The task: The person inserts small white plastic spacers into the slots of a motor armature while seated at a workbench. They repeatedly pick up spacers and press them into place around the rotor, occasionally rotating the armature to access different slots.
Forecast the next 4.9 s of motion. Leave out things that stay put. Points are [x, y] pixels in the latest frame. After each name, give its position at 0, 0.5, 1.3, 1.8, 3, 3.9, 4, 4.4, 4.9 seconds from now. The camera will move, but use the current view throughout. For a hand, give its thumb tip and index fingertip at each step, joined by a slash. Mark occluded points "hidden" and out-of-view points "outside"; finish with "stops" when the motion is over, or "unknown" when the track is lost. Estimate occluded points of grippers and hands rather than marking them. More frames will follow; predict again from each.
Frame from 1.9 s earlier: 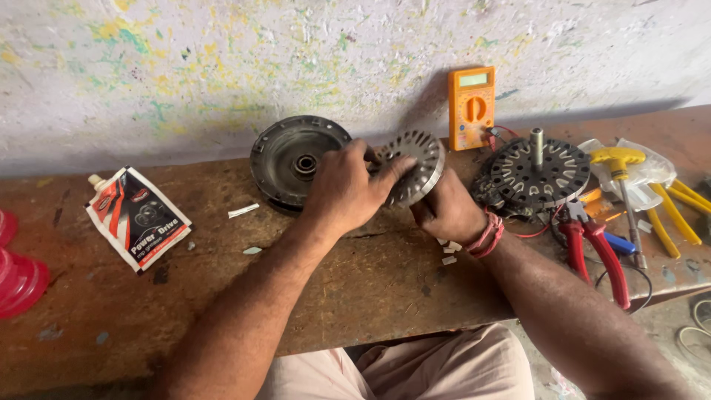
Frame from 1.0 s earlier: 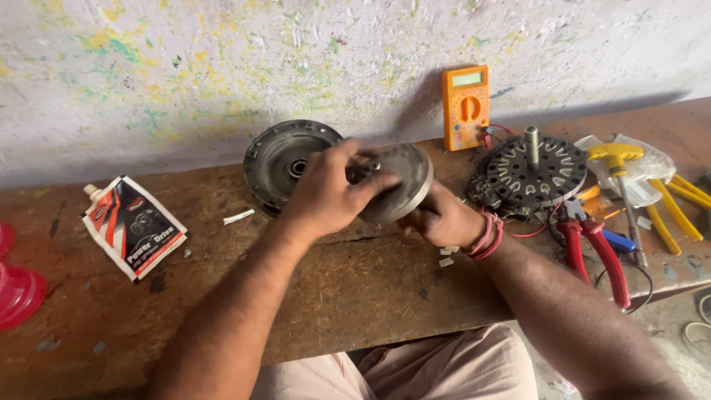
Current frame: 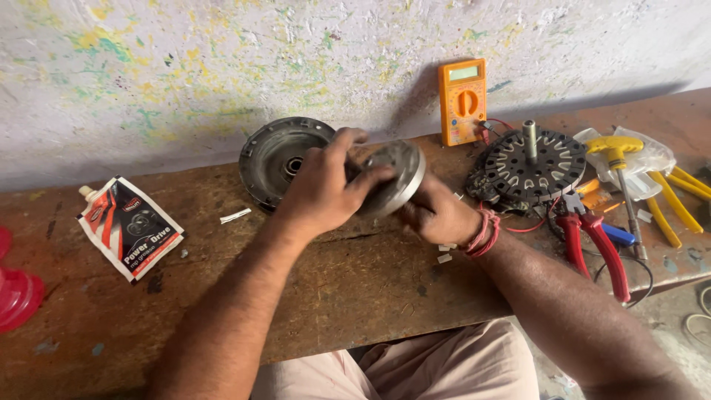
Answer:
slotted metal armature with shaft: [389, 179] [387, 178] [384, 194] [390, 191] [371, 169] [375, 199] [385, 180] [375, 176] [348, 147]
green sandpaper strip: hidden hidden [385, 238] [388, 237] [402, 205] [384, 241] [378, 225] [391, 217] [410, 204]
left hand: [393, 173]/[373, 145] [388, 172]/[375, 145] [377, 190]/[389, 135] [383, 192]/[391, 130] [359, 151]/[366, 146] [383, 189]/[398, 150] [392, 166]/[386, 137] [398, 227]/[377, 120] [358, 193]/[332, 91]
right hand: [398, 206]/[382, 195] [397, 200]/[387, 192] [397, 222]/[385, 215] [402, 218]/[389, 209] [401, 191]/[381, 189] [391, 217]/[381, 215] [392, 210]/[384, 205] [383, 216]/[376, 183] [404, 181]/[383, 186]

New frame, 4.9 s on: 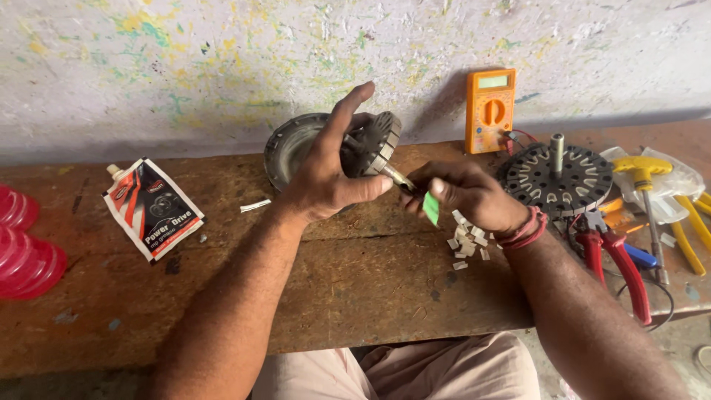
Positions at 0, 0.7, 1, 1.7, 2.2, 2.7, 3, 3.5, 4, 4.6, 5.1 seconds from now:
slotted metal armature with shaft: [374, 147] [378, 168] [379, 144] [389, 155] [378, 188] [358, 148] [352, 152] [406, 192] [410, 204] [419, 212] [417, 215]
green sandpaper strip: [431, 208] [394, 232] [401, 198] [396, 205] [410, 248] [459, 153] [463, 153] [469, 153] [466, 176] [466, 195] [459, 231]
left hand: [382, 193]/[363, 91] [396, 212]/[391, 119] [408, 168]/[376, 112] [384, 146]/[371, 149] [380, 176]/[396, 151] [344, 115]/[355, 153] [340, 128]/[368, 142] [375, 161]/[400, 179] [397, 187]/[398, 193] [411, 188]/[413, 189] [404, 189]/[397, 179]
right hand: [427, 184]/[404, 188] [399, 215]/[408, 211] [404, 194]/[412, 189] [406, 196]/[416, 198] [404, 224]/[403, 239] [470, 140]/[461, 124] [470, 159]/[458, 132] [448, 161]/[443, 162] [489, 131]/[453, 152] [467, 168]/[464, 161] [453, 212]/[450, 186]

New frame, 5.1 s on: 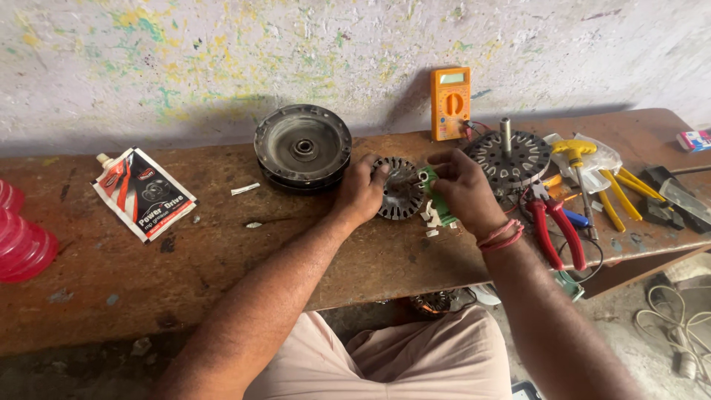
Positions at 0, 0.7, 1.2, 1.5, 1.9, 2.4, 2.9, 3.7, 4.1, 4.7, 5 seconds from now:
right hand: [430, 181]/[427, 159] [415, 183]/[421, 175] [422, 173]/[424, 170] [419, 175]/[428, 172] [422, 174]/[427, 172] [421, 171]/[429, 168] [420, 176]/[427, 170] [421, 176]/[430, 172] [416, 186]/[423, 174] [425, 176]/[429, 175] [420, 172]/[427, 172]

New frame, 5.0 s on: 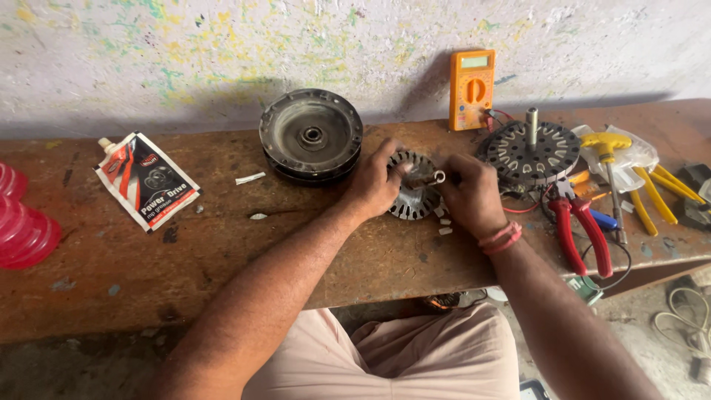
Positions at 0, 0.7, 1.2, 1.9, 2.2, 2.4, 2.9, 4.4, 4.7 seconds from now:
green sandpaper strip: hidden hidden [448, 164] [436, 176] [439, 174] hidden hidden hidden hidden
left hand: [410, 164]/[406, 149] [411, 163]/[407, 146] [406, 164]/[403, 146] [400, 180]/[388, 154] [405, 161]/[395, 163] stops
right hand: [434, 167]/[442, 167] [440, 175]/[448, 173] [455, 160]/[463, 160] [444, 171]/[449, 164] [436, 184]/[441, 169] [433, 185]/[439, 176] [434, 180]/[429, 168] stops

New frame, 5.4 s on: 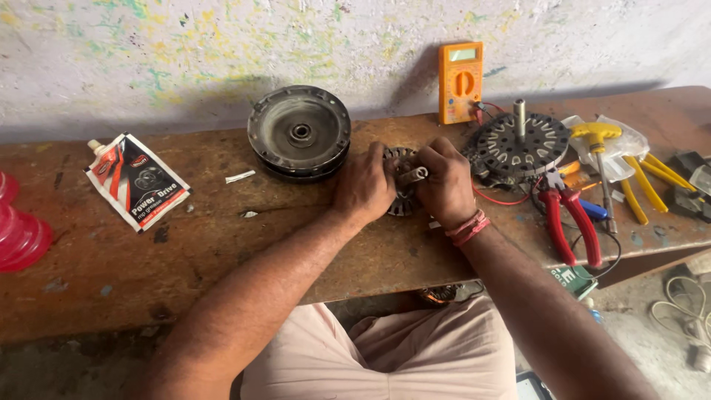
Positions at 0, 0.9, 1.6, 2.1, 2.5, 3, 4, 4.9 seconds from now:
right hand: [422, 172]/[423, 169] [424, 176]/[420, 161] [423, 170]/[422, 163] [422, 171]/[420, 164] [433, 166]/[432, 157] [427, 326]/[428, 327] [443, 316]/[443, 314] [452, 282]/[458, 282]

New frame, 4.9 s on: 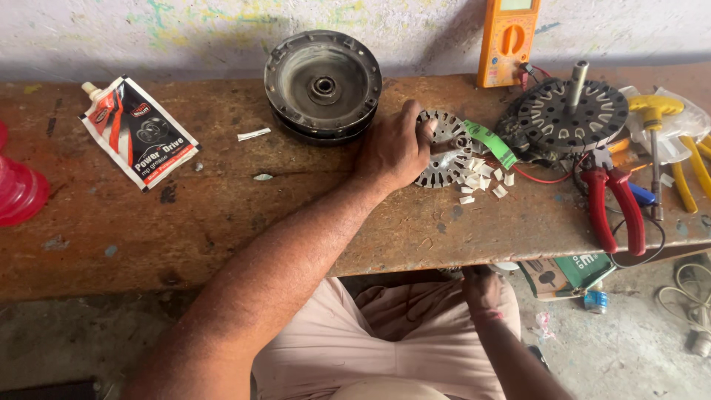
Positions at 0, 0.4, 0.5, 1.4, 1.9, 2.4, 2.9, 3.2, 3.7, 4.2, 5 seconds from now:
green sandpaper strip: [489, 143] [489, 143] [489, 143] [489, 143] [489, 143] [489, 143] [489, 143] [489, 143] [470, 133] [477, 139] hidden
copper-wound motor stator: [452, 272] [382, 279] [365, 281] hidden hidden hidden hidden hidden [360, 279] stops
right hand: [463, 260]/[468, 260] [401, 275]/[398, 261] [372, 262]/[376, 242] [431, 270]/[426, 256] [461, 270]/[466, 262] [584, 348]/[583, 342] [534, 314]/[527, 303] [487, 205]/[493, 185] [477, 136]/[475, 129] [483, 141]/[490, 133] [467, 140]/[476, 143]

